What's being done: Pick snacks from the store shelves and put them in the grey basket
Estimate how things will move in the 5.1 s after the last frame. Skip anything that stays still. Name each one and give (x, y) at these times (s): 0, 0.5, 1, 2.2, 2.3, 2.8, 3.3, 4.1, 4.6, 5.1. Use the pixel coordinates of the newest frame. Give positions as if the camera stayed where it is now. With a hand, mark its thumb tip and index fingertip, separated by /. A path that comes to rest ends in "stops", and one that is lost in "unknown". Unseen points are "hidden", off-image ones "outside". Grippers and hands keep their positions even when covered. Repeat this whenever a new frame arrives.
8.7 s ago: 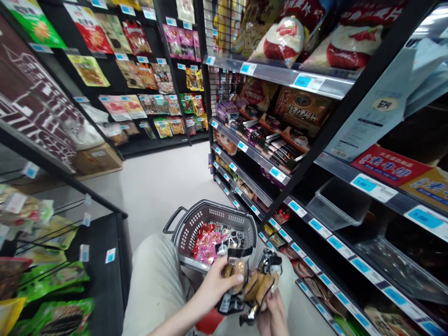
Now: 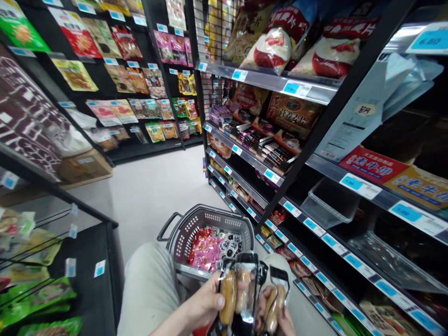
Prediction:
bunch of black and clear snack packets: (236, 293) (195, 265) (211, 272) (215, 274) (209, 271) (215, 268) (231, 288) (195, 235) (204, 238) (199, 249)
bunch of black and clear snack packets: hidden (338, 317) (273, 293) (260, 293) (265, 292) (281, 297) (251, 299) (227, 256) hidden hidden
left hand: (222, 303)/(240, 287) (178, 248)/(208, 242) (184, 277)/(211, 263) (196, 270)/(216, 266) (189, 257)/(210, 258) (218, 269)/(225, 255) (241, 299)/(237, 282) (199, 234)/(200, 229) (207, 238)/(209, 232) (204, 243)/(207, 243)

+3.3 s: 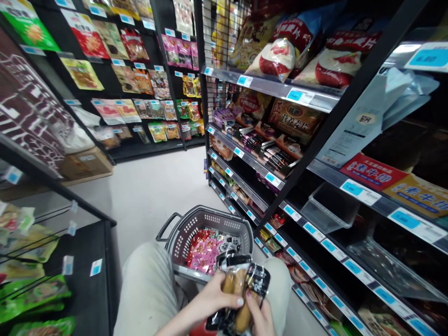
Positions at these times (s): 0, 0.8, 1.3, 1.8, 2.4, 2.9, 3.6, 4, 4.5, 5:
bunch of black and clear snack packets: (231, 289) (195, 236) (203, 239) (198, 250) (191, 250) (189, 251) (199, 254) (198, 263) (192, 275) (199, 280)
bunch of black and clear snack packets: (251, 301) (226, 258) hidden hidden hidden hidden hidden hidden hidden hidden
black and clear snack packet: hidden hidden hidden (219, 249) (229, 273) (236, 264) hidden hidden hidden hidden
black and clear snack packet: hidden hidden hidden hidden hidden hidden hidden (203, 255) (212, 267) (214, 255)
left hand: (241, 300)/(237, 283) (199, 235)/(200, 230) (207, 239)/(208, 233) (204, 244)/(206, 244) (196, 243)/(200, 243) (194, 243)/(198, 244) (201, 255)/(205, 252) (202, 262)/(208, 256) (202, 269)/(205, 266) (209, 270)/(208, 273)
right hand: (247, 291)/(244, 290) (227, 252)/(227, 258) (219, 234)/(218, 239) (219, 245)/(222, 246) (225, 264)/(226, 270) (234, 260)/(233, 266) (223, 257)/(225, 257) (207, 263)/(211, 259) (222, 258)/(226, 253) (224, 255)/(226, 253)

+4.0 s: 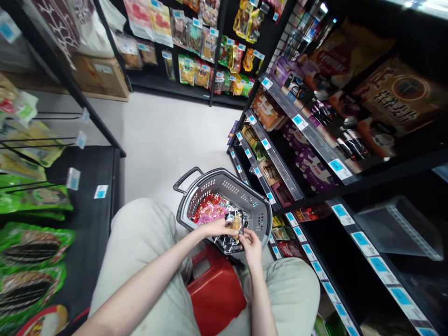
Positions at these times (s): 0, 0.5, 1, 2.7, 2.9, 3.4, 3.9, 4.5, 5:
bunch of black and clear snack packets: (230, 231) (221, 242) (227, 249) hidden (224, 251) hidden hidden hidden hidden
black and clear snack packet: (236, 225) (244, 241) (248, 229) (247, 229) (248, 231) (253, 234) (273, 249) (274, 253) (266, 242)
left hand: (237, 233)/(240, 227) (235, 240)/(235, 237) (242, 243)/(237, 246) unknown
right hand: (241, 235)/(242, 231) (257, 235)/(260, 231) (262, 234)/(262, 232) (249, 233)/(251, 233) (247, 235)/(248, 231) (253, 235)/(252, 230) (274, 239)/(270, 246) (274, 247)/(269, 255) (269, 236)/(261, 239)

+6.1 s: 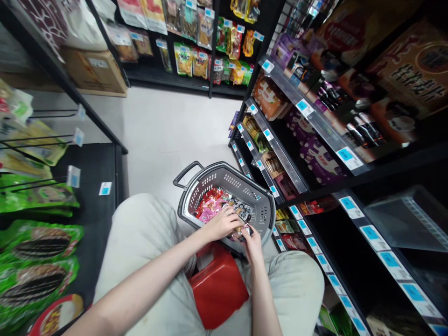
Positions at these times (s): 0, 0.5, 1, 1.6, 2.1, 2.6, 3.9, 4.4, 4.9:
black and clear snack packet: (240, 229) (238, 231) (240, 229) (241, 227) (242, 227) (242, 231) (239, 228) (239, 220) (242, 219)
left hand: (236, 227)/(245, 227) (231, 236)/(239, 222) (240, 244)/(237, 239) (240, 240)/(237, 236) (241, 240)/(236, 236) (238, 238)/(240, 237) (237, 240)/(237, 232) (237, 223)/(240, 218) (240, 225)/(244, 215)
right hand: (244, 227)/(242, 223) (247, 233)/(246, 230) (246, 229)/(247, 223) (239, 228)/(239, 226) (241, 228)/(240, 225) (245, 240)/(248, 221) (237, 232)/(241, 225) (243, 239)/(234, 223) (253, 229)/(259, 218)

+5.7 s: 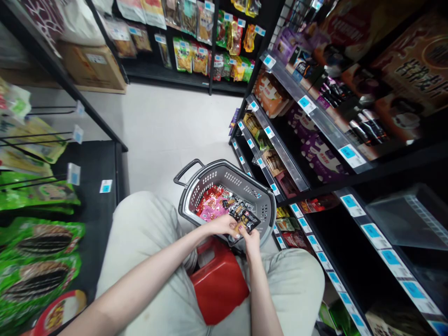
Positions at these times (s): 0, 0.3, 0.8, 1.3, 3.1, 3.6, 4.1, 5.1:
black and clear snack packet: hidden hidden hidden hidden hidden hidden (319, 263) (249, 242)
left hand: (239, 238)/(236, 234) (240, 237)/(236, 233) (242, 236)/(245, 242) (242, 229)/(235, 220) unknown
right hand: (239, 227)/(239, 225) (239, 225)/(238, 225) (246, 233)/(245, 219) (257, 223)/(250, 220) outside outside (331, 270)/(332, 268) (248, 252)/(243, 243)

